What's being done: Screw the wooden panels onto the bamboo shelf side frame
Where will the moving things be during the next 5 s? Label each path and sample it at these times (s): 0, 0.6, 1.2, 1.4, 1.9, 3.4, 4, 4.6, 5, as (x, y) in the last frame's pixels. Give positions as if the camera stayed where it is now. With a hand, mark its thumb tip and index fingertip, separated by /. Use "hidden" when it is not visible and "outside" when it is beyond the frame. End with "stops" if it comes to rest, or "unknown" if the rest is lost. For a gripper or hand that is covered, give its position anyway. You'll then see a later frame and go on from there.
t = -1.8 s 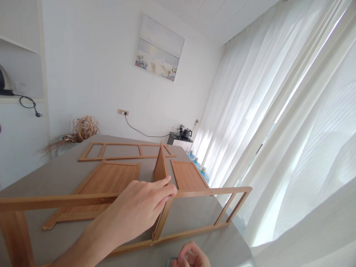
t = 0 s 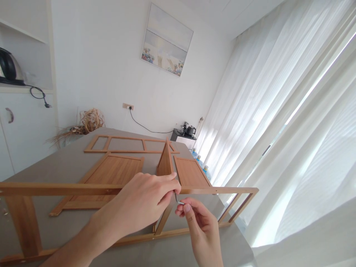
left hand: (171, 188)/(173, 201) (169, 188)/(180, 186) (171, 188)/(179, 186) (171, 189)/(179, 178) (169, 188)/(178, 180) stops
right hand: (186, 206)/(179, 205) (188, 199)/(183, 200) (186, 202)/(181, 202) (185, 204)/(180, 200) (179, 208)/(170, 218) (180, 215)/(173, 207) (191, 206)/(182, 202) (191, 204)/(180, 200) (169, 212)/(165, 211)

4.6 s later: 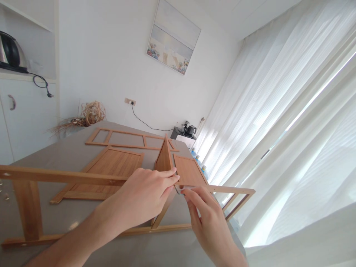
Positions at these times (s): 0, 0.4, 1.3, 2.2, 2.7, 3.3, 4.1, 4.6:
left hand: (172, 183)/(181, 177) (169, 184)/(179, 178) (172, 183)/(181, 178) (170, 184)/(181, 179) (171, 184)/(181, 179) (170, 188)/(180, 184) (172, 185)/(181, 179) (172, 185)/(181, 180)
right hand: (190, 200)/(180, 196) (169, 207)/(165, 206) (190, 199)/(182, 194) (194, 203)/(182, 195) (198, 199)/(185, 195) (174, 204)/(170, 210) (184, 203)/(180, 203) (186, 203)/(184, 211)

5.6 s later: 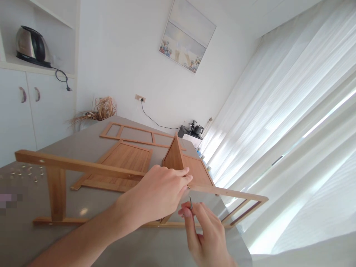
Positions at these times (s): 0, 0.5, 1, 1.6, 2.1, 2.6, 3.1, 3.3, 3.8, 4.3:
small silver L-shaped hex key: (191, 203) (191, 195) (191, 192) (189, 193) (188, 202) (190, 192) stops
right hand: (188, 214)/(184, 217) (198, 203)/(198, 215) (211, 201)/(200, 199) (183, 200)/(177, 209) (190, 211)/(187, 222) (198, 202)/(197, 212) (210, 201)/(202, 211) (212, 200)/(203, 206) (215, 200)/(203, 207) (218, 200)/(203, 201)

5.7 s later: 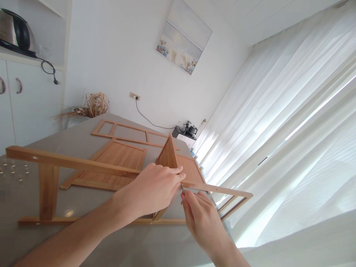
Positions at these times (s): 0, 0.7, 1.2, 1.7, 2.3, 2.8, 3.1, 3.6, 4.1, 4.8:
left hand: (177, 179)/(181, 182) (176, 183)/(182, 183) (178, 181)/(185, 179) (178, 179)/(185, 180) (177, 180)/(184, 181) (180, 180)/(184, 180) (180, 181)/(184, 181) (180, 181)/(185, 179) (176, 181)/(176, 188) (177, 179)/(183, 182)
right hand: (186, 199)/(187, 212) (178, 194)/(170, 203) (183, 202)/(180, 214) (187, 197)/(187, 210) (202, 196)/(196, 208) (204, 190)/(196, 196) (204, 189)/(196, 192) (204, 191)/(196, 196) (180, 197)/(176, 208) (188, 195)/(188, 208)

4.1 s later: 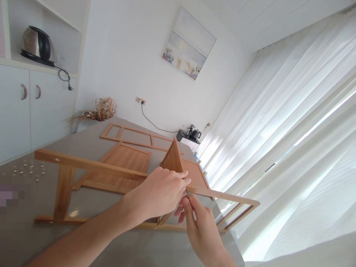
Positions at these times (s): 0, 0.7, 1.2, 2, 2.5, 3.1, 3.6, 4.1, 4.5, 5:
left hand: (182, 186)/(183, 193) (184, 184)/(189, 187) (184, 184)/(190, 186) (182, 187)/(184, 192) (183, 185)/(188, 187) (184, 184)/(185, 189) (185, 185)/(188, 188) (185, 186)/(191, 187) (184, 186)/(190, 185) (183, 184)/(187, 187)
right hand: (186, 202)/(182, 213) (194, 201)/(194, 213) (197, 200)/(197, 212) (183, 205)/(178, 217) (192, 202)/(194, 215) (199, 202)/(197, 213) (210, 204)/(200, 210) (182, 203)/(176, 214) (191, 206)/(190, 220) (194, 201)/(195, 214)

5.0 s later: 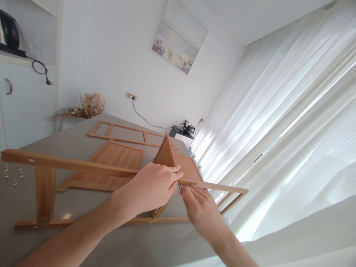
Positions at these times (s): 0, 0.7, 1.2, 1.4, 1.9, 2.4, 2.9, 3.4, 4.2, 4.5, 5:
right hand: (185, 194)/(187, 206) (190, 193)/(189, 203) (200, 191)/(194, 200) (203, 192)/(194, 200) (202, 187)/(192, 189) (184, 194)/(184, 206) (180, 202)/(174, 203) (187, 195)/(180, 190) (195, 192)/(183, 187) (197, 187)/(184, 187) (177, 194)/(173, 203)

